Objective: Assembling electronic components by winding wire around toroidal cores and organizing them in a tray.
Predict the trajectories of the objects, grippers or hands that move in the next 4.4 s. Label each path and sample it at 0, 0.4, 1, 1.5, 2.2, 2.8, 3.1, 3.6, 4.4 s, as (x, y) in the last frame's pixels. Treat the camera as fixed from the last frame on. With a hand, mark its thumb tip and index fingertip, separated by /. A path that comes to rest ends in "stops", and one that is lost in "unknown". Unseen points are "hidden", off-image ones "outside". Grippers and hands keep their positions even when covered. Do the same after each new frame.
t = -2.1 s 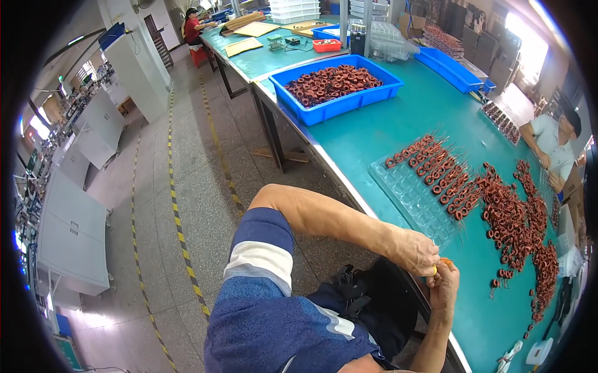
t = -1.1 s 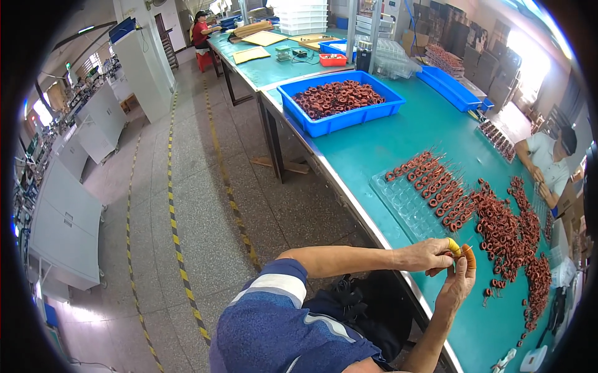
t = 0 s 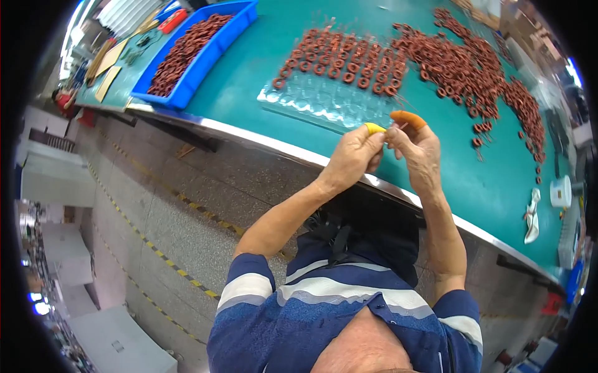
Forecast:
copper-wound toroidal coil: (386, 138) (326, 81) (300, 77) stops
copper-wound toroidal coil: hidden hidden hidden (480, 126) (444, 122) (412, 140) (417, 147) (402, 121) (385, 126)
left hand: (382, 133)/(387, 143) (314, 107)/(304, 94) (307, 106)/(306, 101) (319, 115)/(319, 108) (416, 131)/(416, 114) (408, 123)/(414, 137) (422, 155)/(421, 135) (409, 129)/(408, 116) (392, 130)/(397, 126)
right hand: (391, 129)/(392, 117) (334, 63)/(335, 61) (374, 47)/(386, 33) (481, 131)/(483, 126) (459, 125)/(454, 111) (417, 140)/(418, 131) (427, 136)/(420, 136) (423, 130)/(423, 133) (409, 129)/(410, 127)

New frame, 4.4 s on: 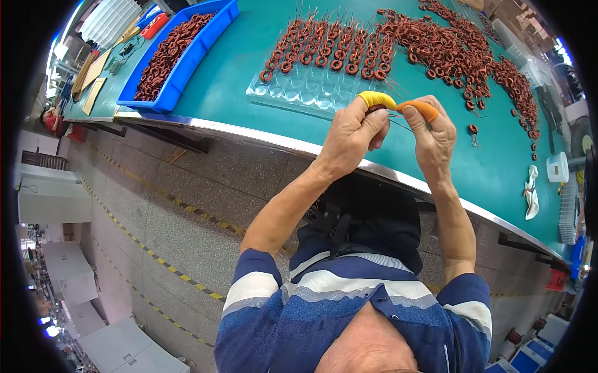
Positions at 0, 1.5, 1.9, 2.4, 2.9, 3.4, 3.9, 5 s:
copper-wound toroidal coil: (377, 110) (369, 126) (371, 143) (375, 138) (369, 128) hidden hidden (342, 120)
left hand: (385, 113)/(389, 109) (376, 126)/(376, 124) (374, 136)/(382, 140) (371, 129)/(379, 136) (374, 125)/(373, 125) (366, 158)/(372, 140) (351, 156)/(351, 148) (349, 125)/(349, 114)
right hand: (402, 111)/(402, 109) (394, 110)/(387, 115) (390, 134)/(389, 133) (390, 124)/(388, 118) (389, 126)/(384, 129) (384, 132)/(376, 140) (370, 142)/(370, 151) (360, 111)/(357, 115)

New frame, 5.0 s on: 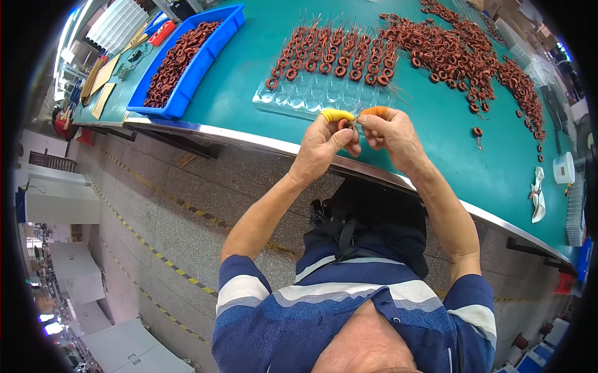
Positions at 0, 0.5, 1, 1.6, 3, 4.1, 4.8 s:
copper-wound toroidal coil: (345, 125) (353, 124) (352, 128) hidden (267, 95) stops
copper-wound toroidal coil: (477, 132) (477, 132) (477, 132) (478, 112) (406, 120) (391, 117) (370, 121)
left hand: (352, 130)/(352, 119) (349, 122)/(357, 120) (354, 127)/(359, 129) (264, 99)/(260, 91) (376, 111)/(377, 108) (403, 123)/(399, 108) (382, 123)/(379, 117)
right hand: (363, 116)/(360, 120) (363, 115)/(353, 112) (372, 105)/(363, 113) (467, 116)/(472, 107) (399, 130)/(409, 102) (420, 126)/(418, 126) (404, 116)/(397, 115)

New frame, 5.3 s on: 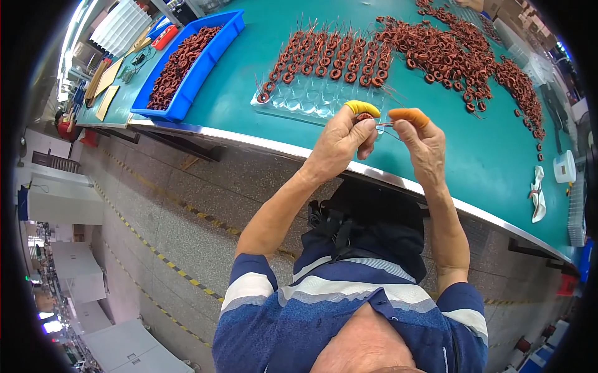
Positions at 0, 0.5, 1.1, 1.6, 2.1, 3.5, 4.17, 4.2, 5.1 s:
copper-wound toroidal coil: (364, 118) (364, 128) (362, 131) (354, 132) (358, 144) (386, 163) hidden hidden hidden
left hand: (372, 119)/(376, 117) (372, 129)/(373, 123) (371, 139)/(371, 126) (359, 134)/(367, 133) (367, 149)/(373, 144) (391, 171)/(383, 161) (379, 200)/(377, 189) (377, 199)/(375, 190) (356, 207)/(352, 199)
right hand: (395, 122)/(393, 117) (390, 116)/(384, 123) (386, 133)/(379, 133) (394, 127)/(387, 124) (389, 136)/(384, 142) (405, 161)/(396, 164) (396, 178)/(391, 182) (394, 177)/(389, 182) (368, 189)/(370, 197)

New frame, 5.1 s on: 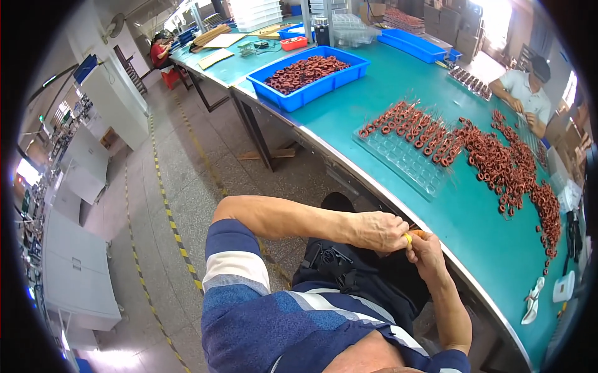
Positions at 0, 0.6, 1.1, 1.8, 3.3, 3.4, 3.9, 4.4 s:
copper-wound toroidal coil: hidden (407, 195) (399, 194) (397, 192) (381, 133) stops
copper-wound toroidal coil: hidden hidden hidden hidden hidden (481, 168) (469, 190) (425, 199)
left hand: (396, 240)/(395, 232) (409, 200)/(412, 196) (402, 195)/(410, 193) (404, 194)/(406, 195) (380, 174)/(381, 169) (379, 175)/(381, 170) (416, 188)/(420, 177) (430, 200)/(431, 197)
right hand: (409, 233)/(407, 240) (422, 198)/(420, 201) (432, 198)/(426, 202) (412, 191)/(415, 188) (476, 169)/(483, 164) (479, 170)/(485, 166) (479, 183)/(479, 179) (441, 191)/(434, 191)

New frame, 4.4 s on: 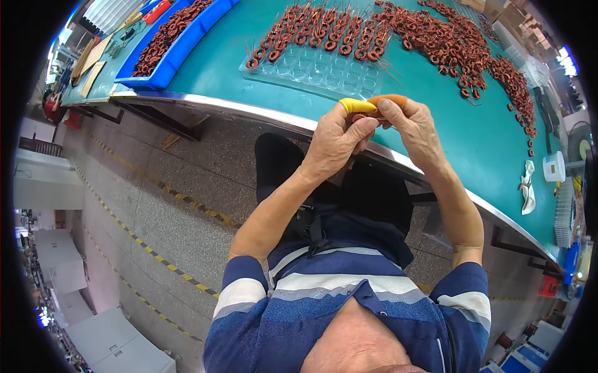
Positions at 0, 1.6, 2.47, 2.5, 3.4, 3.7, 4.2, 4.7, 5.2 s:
copper-wound toroidal coil: (363, 117) (355, 121) (350, 126) (350, 126) (344, 128) (344, 130) (345, 133) (342, 126) hidden
left hand: (371, 118)/(370, 111) (360, 122)/(368, 117) (361, 133)/(362, 125) (360, 132)/(361, 124) (341, 123)/(354, 129) (351, 131)/(355, 129) (351, 133)/(359, 134) (345, 123)/(354, 124) (355, 143)/(352, 129)
right hand: (381, 102)/(372, 102) (385, 107)/(375, 110) (372, 109)/(377, 107) (371, 108)/(375, 105) (375, 115)/(369, 116) (374, 117)/(370, 123) (374, 125)/(374, 116) (379, 117)/(376, 109) (372, 125)/(362, 133)

